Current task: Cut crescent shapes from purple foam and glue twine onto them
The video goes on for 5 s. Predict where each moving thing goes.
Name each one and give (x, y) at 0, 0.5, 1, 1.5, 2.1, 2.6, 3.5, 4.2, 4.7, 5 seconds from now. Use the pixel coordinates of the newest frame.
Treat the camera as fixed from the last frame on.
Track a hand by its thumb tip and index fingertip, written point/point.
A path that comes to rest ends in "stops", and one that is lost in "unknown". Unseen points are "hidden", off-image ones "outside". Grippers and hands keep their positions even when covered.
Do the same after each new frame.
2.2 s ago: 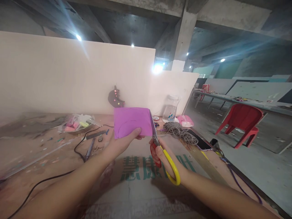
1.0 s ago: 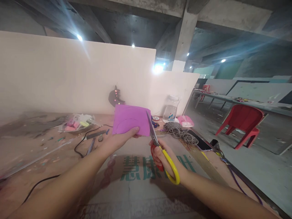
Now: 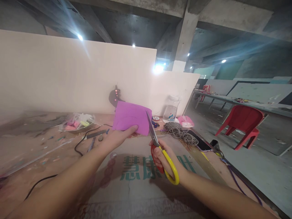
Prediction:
purple foam sheet: (132, 117) (132, 117) (133, 120) (137, 124) (137, 124) (137, 124) (135, 124) (133, 123) stops
left hand: (135, 127)/(128, 132) (136, 125)/(132, 130) (138, 127)/(136, 135) (142, 131)/(141, 137) (142, 131)/(142, 137) (142, 130)/(141, 137) (138, 131)/(136, 139) (136, 131)/(134, 137) (135, 131)/(134, 135) (133, 122)/(133, 124)

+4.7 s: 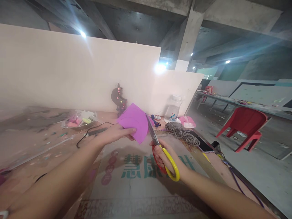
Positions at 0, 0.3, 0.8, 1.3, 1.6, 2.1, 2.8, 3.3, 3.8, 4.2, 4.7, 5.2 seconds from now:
purple foam sheet: (135, 122) (134, 120) (140, 125) (141, 126) (141, 126) (140, 126) (138, 125) (137, 125) (135, 125) (135, 125) (133, 124) (136, 128)
left hand: (137, 129)/(136, 133) (135, 120)/(135, 122) (141, 126)/(138, 130) (141, 127)/(139, 129) (141, 127)/(139, 129) (141, 127)/(138, 131) (139, 127)/(137, 130) (138, 126)/(136, 129) (136, 126)/(135, 127) (135, 126)/(134, 127) (134, 124)/(133, 125) (136, 127)/(136, 130)

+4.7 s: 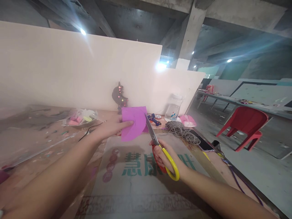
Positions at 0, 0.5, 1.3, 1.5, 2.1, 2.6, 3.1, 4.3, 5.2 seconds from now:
purple foam sheet: (134, 122) (137, 126) (140, 126) (140, 126) (140, 127) (138, 127) (137, 126) (134, 126) (136, 132)
left hand: (135, 123)/(134, 124) (137, 126)/(136, 129) (141, 124)/(139, 128) (141, 125)/(139, 129) (140, 125)/(138, 130) (138, 126)/(137, 130) (138, 125)/(136, 130) (134, 126)/(133, 128) (138, 128)/(135, 132)

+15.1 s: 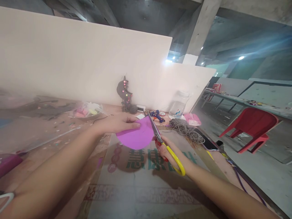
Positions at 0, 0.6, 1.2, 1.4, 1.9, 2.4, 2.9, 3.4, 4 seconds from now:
purple foam sheet: (137, 134) (137, 135) (136, 135) (135, 136) (130, 136) (137, 121) (145, 117) (146, 118) (143, 120)
scissors with red and yellow handles: (163, 144) (163, 144) (163, 145) (163, 145) (161, 145) (167, 131) (169, 136) (173, 136) (173, 136)
thin purple foam offcut: hidden hidden hidden hidden hidden (145, 145) (145, 145) (146, 150) outside
left hand: (142, 126)/(137, 132) (142, 127)/(137, 132) (141, 127)/(134, 134) (139, 128)/(135, 133) (134, 131)/(134, 133) (137, 118)/(136, 120) (145, 115)/(142, 115) (146, 117)/(143, 117) (142, 119)/(142, 116)
right hand: (160, 145)/(153, 141) (160, 145)/(152, 140) (159, 145)/(152, 142) (160, 146)/(153, 144) (157, 146)/(152, 145) (162, 134)/(163, 130) (165, 137)/(162, 132) (156, 148)/(154, 151) outside

